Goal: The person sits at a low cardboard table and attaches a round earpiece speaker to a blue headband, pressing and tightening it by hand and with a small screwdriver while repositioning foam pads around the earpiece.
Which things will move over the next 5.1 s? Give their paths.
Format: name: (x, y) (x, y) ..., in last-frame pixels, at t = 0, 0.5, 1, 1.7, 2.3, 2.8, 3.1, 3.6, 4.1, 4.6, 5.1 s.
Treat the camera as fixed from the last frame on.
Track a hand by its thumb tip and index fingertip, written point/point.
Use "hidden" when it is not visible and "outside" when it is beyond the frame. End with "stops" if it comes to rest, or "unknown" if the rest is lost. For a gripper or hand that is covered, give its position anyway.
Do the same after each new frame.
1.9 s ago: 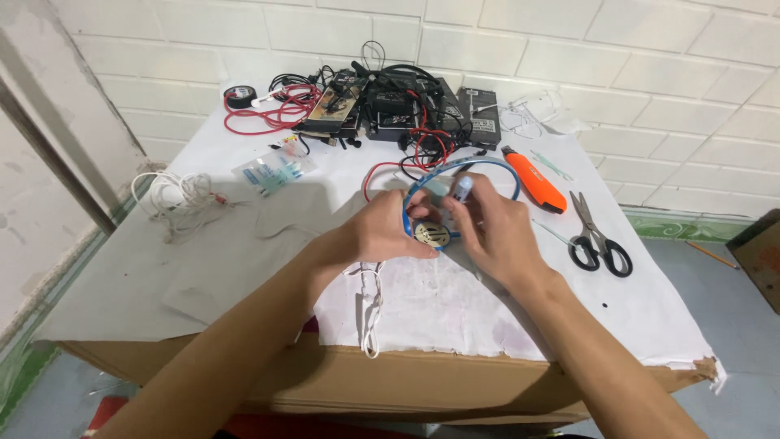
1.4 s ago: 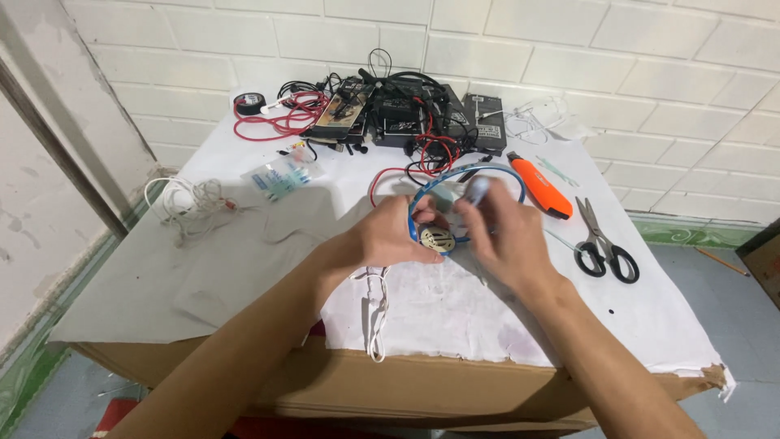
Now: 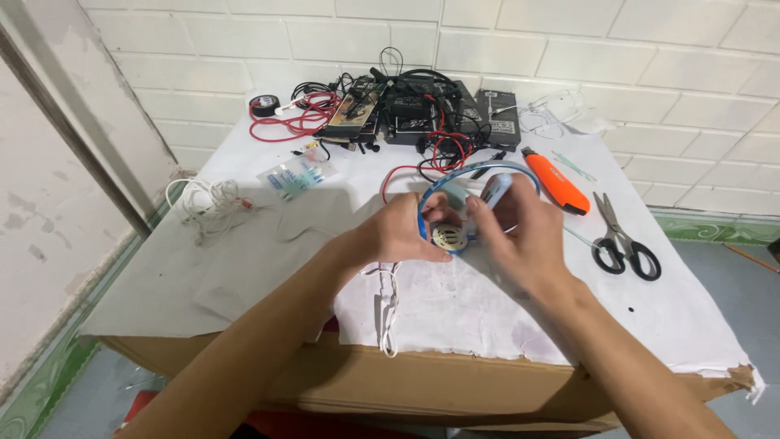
small light blue screwdriver: (491, 195) (494, 230) (493, 234) (515, 242) (503, 245) (493, 244) (504, 250) (499, 258) (492, 256) (488, 250) (521, 244)
right hand: (474, 201)/(492, 201) (460, 228)/(472, 225) (467, 227)/(475, 232) (491, 233)/(502, 244) (483, 234)/(491, 245) (470, 235)/(473, 239) (474, 244)/(478, 247) (469, 247)/(473, 252) (463, 250)/(469, 252) (461, 247)/(468, 248) (495, 231)/(497, 239)

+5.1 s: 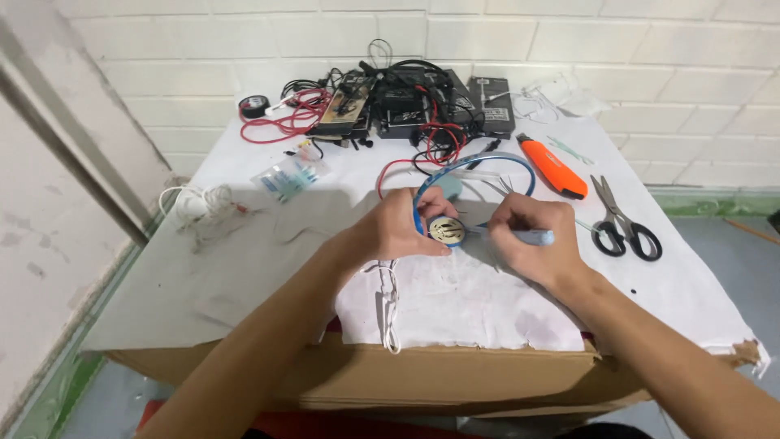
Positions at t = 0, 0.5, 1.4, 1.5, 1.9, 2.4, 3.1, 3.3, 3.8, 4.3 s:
small light blue screwdriver: (520, 235) (474, 260) (500, 253) (500, 256) (483, 260) (505, 262) (511, 214) (500, 223) (503, 254) (501, 236)
right hand: (493, 224)/(495, 231) (445, 259)/(448, 250) (477, 241)/(474, 243) (481, 241)/(478, 246) (457, 255)/(458, 252) (475, 246)/(472, 248) (482, 223)/(485, 222) (475, 226)/(468, 223) (474, 243)/(480, 256) (479, 231)/(483, 239)

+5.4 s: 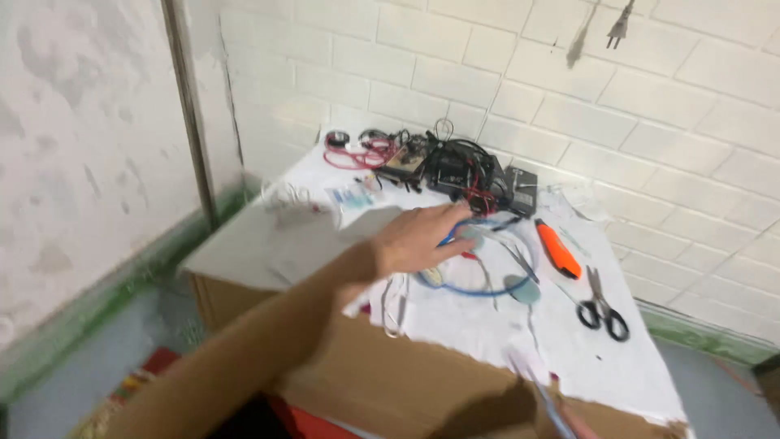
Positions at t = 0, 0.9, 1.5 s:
small light blue screwdriver: (546, 400) (469, 325) (481, 332)
left hand: (470, 245)/(465, 224) (441, 316)/(431, 270) (444, 307)/(441, 273)
right hand: (503, 401)/(506, 378) (464, 328)/(465, 304) (467, 332)/(477, 314)

